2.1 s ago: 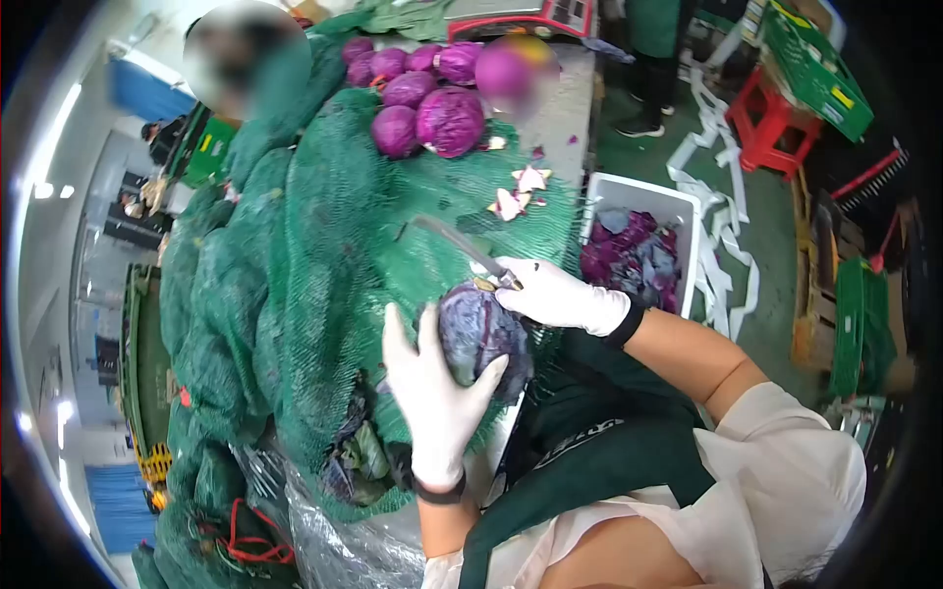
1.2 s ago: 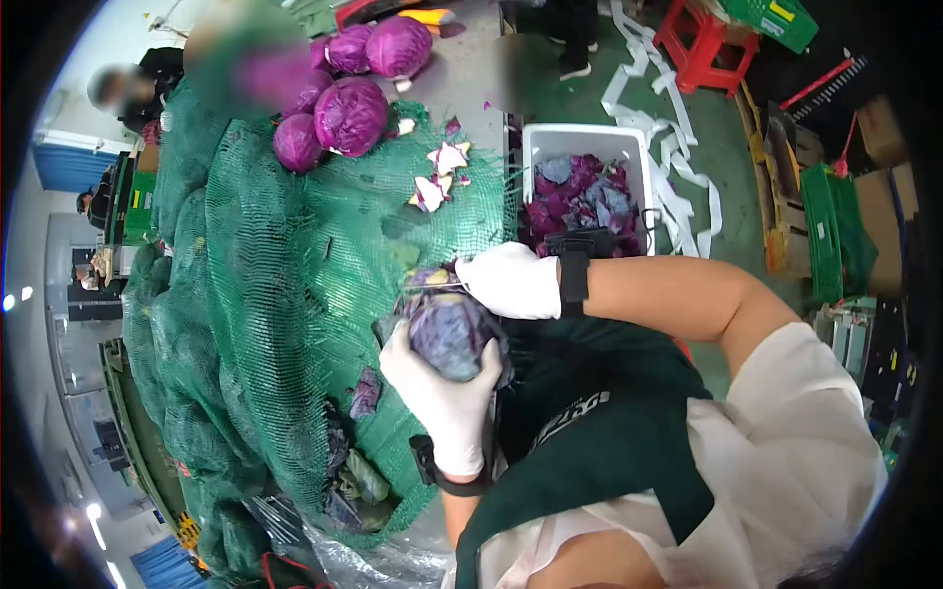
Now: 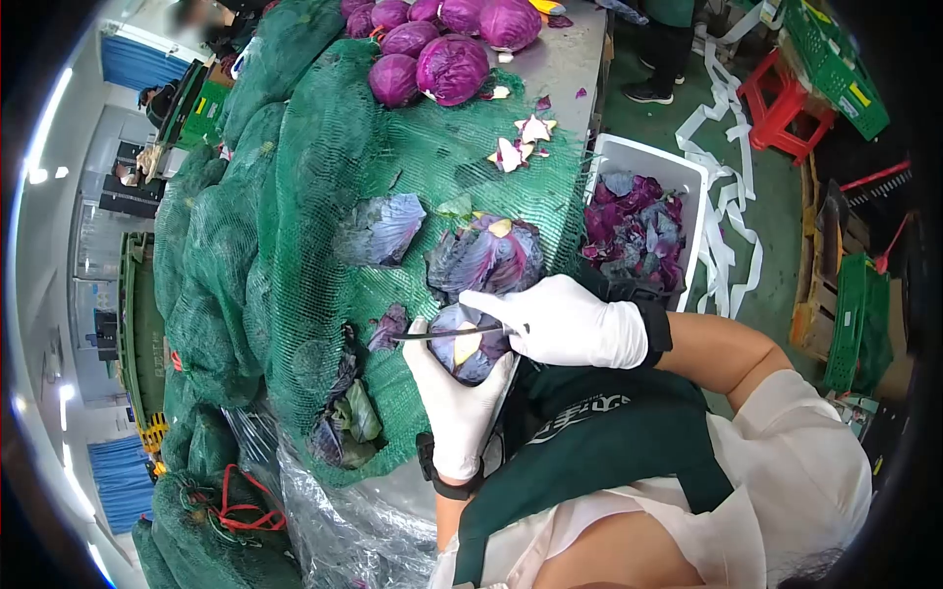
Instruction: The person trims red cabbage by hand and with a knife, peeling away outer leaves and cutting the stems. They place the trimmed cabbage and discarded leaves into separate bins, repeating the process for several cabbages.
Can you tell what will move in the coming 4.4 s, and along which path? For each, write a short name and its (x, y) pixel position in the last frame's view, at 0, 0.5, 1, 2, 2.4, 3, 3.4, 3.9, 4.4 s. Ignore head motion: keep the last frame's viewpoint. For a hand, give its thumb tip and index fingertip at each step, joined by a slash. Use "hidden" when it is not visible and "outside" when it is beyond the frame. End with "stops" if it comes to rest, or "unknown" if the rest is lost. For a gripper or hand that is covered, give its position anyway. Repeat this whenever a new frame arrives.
knife: (460, 333) (454, 324) hidden hidden hidden (455, 298) (474, 238) (499, 164) (458, 265)
red cabbage: (469, 343) (465, 340) (447, 355) (466, 326) (452, 324) (460, 314) (478, 301) (462, 313) (461, 307)
left hand: (505, 357)/(415, 319) (498, 356)/(424, 322) (472, 393)/(401, 333) (498, 365)/(430, 298) (468, 370)/(401, 309) (500, 327)/(407, 291) (510, 324)/(432, 279) (498, 343)/(416, 304) (492, 336)/(416, 292)
right hand: (514, 333)/(463, 293) (499, 313)/(450, 295) (555, 156)/(546, 114) (453, 240)/(425, 224) (526, 177)/(517, 125) (511, 299)/(464, 262) (501, 267)/(456, 240) (525, 211)/(516, 178) (511, 287)/(506, 268)

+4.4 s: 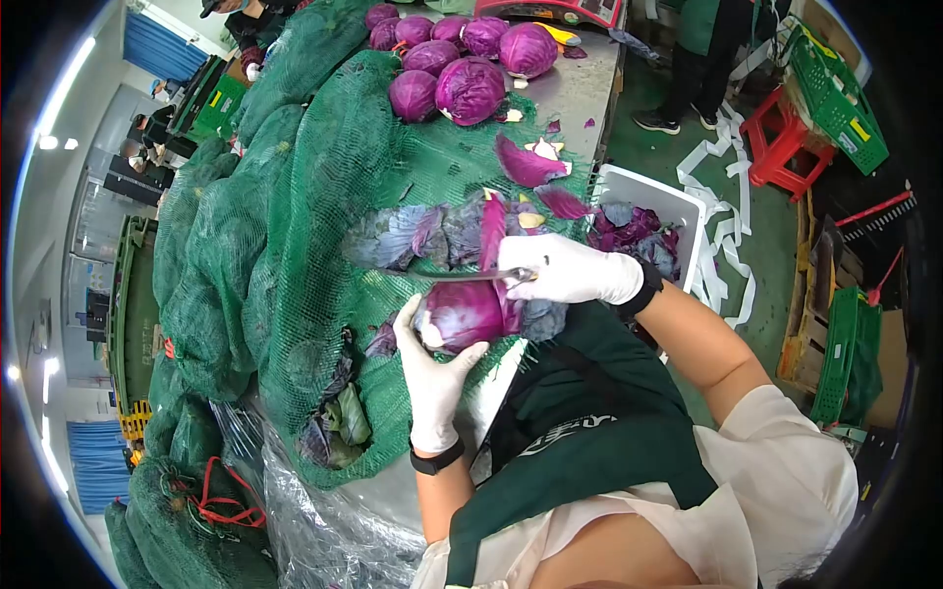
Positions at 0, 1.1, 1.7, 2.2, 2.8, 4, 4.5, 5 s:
knife: (464, 275) hidden (476, 280) (483, 291) (491, 304) (499, 298) (496, 301) (493, 282)
red cabbage: (463, 317) (425, 343) (468, 320) (488, 316) (506, 320) (509, 324) (501, 305) (506, 291)
left hand: (491, 347)/(421, 299) (417, 378)/(394, 335) (497, 346)/(424, 282) (518, 352)/(454, 277) (526, 352)/(474, 279) (544, 352)/(473, 294) (538, 341)/(468, 268) (530, 322)/(465, 258)
right hand: (513, 300)/(509, 281) (518, 274)/(504, 268) (505, 300)/(498, 279) (533, 231)/(537, 223) (529, 308)/(538, 293) (532, 321)/(530, 299) (547, 303)/(498, 261) (536, 272)/(494, 238)

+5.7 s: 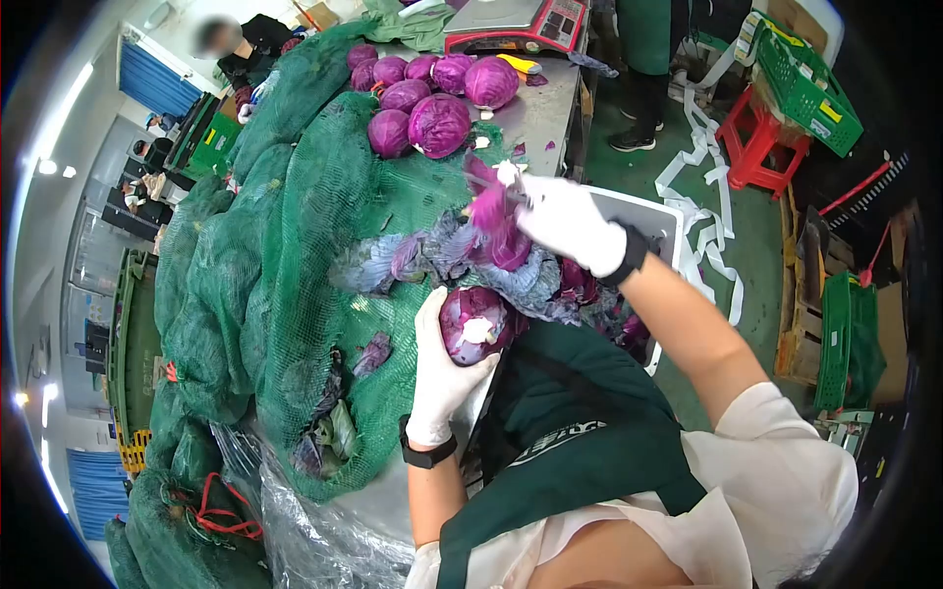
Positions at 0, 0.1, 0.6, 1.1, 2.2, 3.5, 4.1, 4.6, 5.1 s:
knife: (453, 283) (452, 282) (448, 274) hidden (528, 224) (475, 309) (526, 219) (504, 234) (537, 247)
red cabbage: (476, 325) (473, 327) (458, 339) (457, 340) (453, 344) (456, 352) (419, 356) (451, 323) (475, 315)
left hand: (491, 358)/(443, 290) (489, 363)/(441, 294) (490, 346)/(426, 311) (484, 352)/(425, 317) (474, 372)/(424, 313) (492, 373)/(432, 320) (394, 391)/(394, 333) (409, 324)/(451, 287) (447, 314)/(495, 284)
right hand: (525, 208)/(518, 192) (497, 270)/(490, 248) (466, 317)/(470, 282) (506, 281)/(493, 279) (521, 239)/(531, 234) (487, 348)/(480, 326) (551, 275)/(537, 231) (516, 293)/(504, 249) (557, 306)/(531, 253)

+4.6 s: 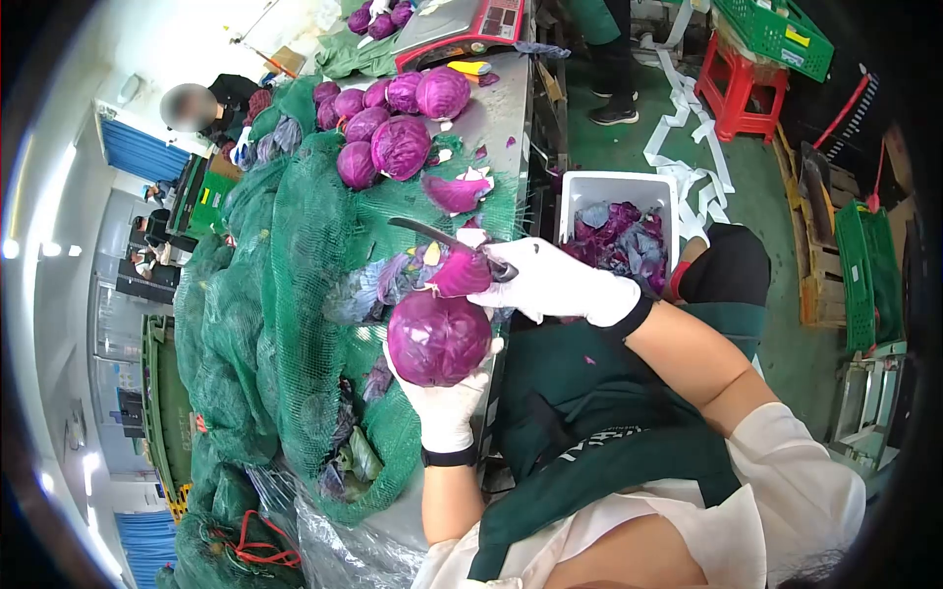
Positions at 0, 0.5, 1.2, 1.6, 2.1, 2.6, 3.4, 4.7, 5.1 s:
knife: (454, 244) (482, 251) (547, 231) (615, 191) (637, 226) (654, 256) (614, 242) (631, 180) (463, 341)
red cabbage: (439, 337) (459, 326) (504, 267) (377, 143) (397, 100) stops
red cabbage: hidden hidden hidden hidden hidden hidden (337, 393) (450, 348) (429, 358)
bunch of outer cabbage leaves: (420, 274) (420, 274) (420, 274) (420, 274) (420, 274) (420, 274) (420, 274) (582, 213) (621, 249)
left hand: (387, 346)/(428, 304) (421, 332)/(466, 294) (509, 257)/(487, 217) (343, 139)/(368, 130) (580, 191)/(588, 158) (408, 316)/(405, 299) (346, 416)/(317, 373) (473, 294)/(446, 229) (450, 371)/(399, 341)
right hand: (472, 301)/(462, 259) (509, 307)/(483, 258) (541, 221)/(551, 266) (602, 190)/(584, 200) (592, 225)/(576, 209) (639, 234)/(627, 226) (612, 268)/(605, 250) (630, 207)/(632, 187) (501, 354)/(491, 341)

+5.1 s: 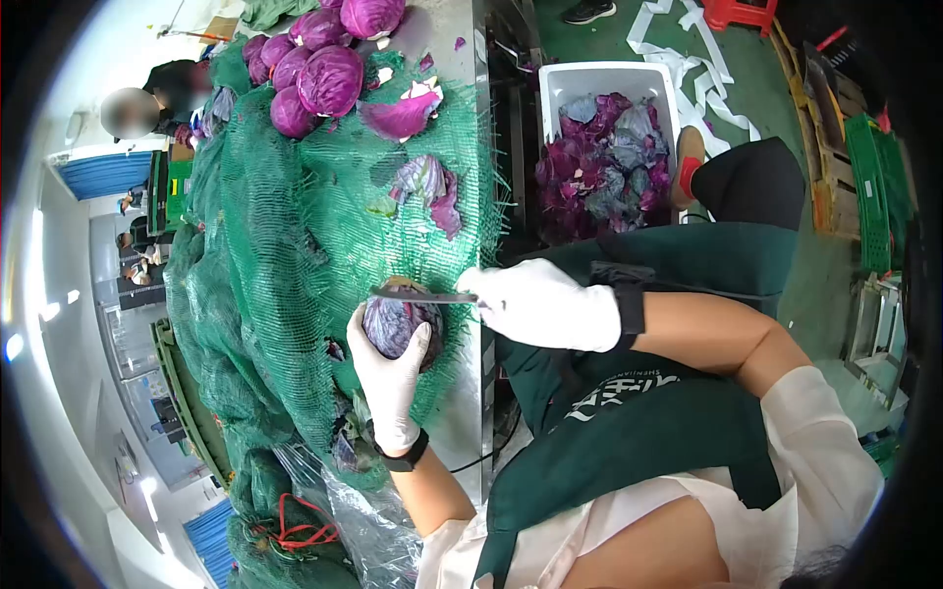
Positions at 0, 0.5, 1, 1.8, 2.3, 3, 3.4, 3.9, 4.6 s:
knife: (435, 297) (423, 290) (419, 267) (390, 261) (391, 298) (450, 139) (372, 323) (428, 208) (408, 296)
red cabbage: (401, 322) (411, 325) (409, 311) (400, 318) (399, 317) (391, 338) (409, 335) (405, 325) (402, 286)
left hand: (430, 329)/(370, 303) (442, 329)/(373, 309) (457, 315)/(367, 286) (436, 348)/(347, 313) (441, 325)/(362, 293) (438, 355)/(360, 326) (435, 358)/(364, 305) (447, 341)/(369, 302) (457, 288)/(377, 256)
right hand: (483, 305)/(468, 291) (452, 299)/(459, 289) (467, 293)/(430, 253) (414, 293)/(409, 256) (445, 297)/(392, 258) (480, 187)/(459, 154) (414, 336)/(384, 298) (452, 232)/(442, 207) (457, 272)/(398, 239)

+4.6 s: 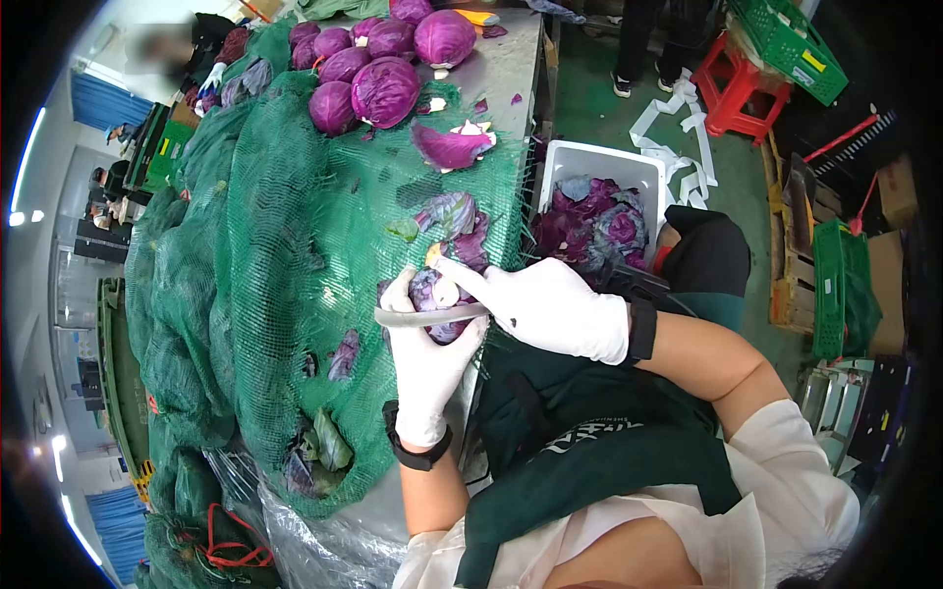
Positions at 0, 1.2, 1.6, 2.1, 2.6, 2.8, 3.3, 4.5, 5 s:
knife: (439, 317) (472, 213) (493, 195) (426, 307) (428, 313) (424, 331) (484, 200) (537, 253) (518, 226)
red cabbage: (442, 303) (455, 324) (425, 329) (426, 329) (446, 324) (450, 317) (435, 336) (488, 329) (529, 289)
left hand: (481, 320)/(408, 271) (483, 359)/(425, 289) (448, 376)/(384, 304) (435, 353)/(383, 306) (483, 356)/(413, 295) (483, 352)/(415, 286) (454, 371)/(391, 307) (513, 387)/(426, 274) (566, 323)/(500, 240)
right hand: (492, 303)/(445, 258) (500, 259)/(478, 234) (518, 232)/(508, 200) (462, 340)/(458, 319) (473, 326)/(449, 287) (471, 312)/(444, 282) (505, 233)/(502, 213) (539, 304)/(522, 261) (516, 273)/(501, 247)

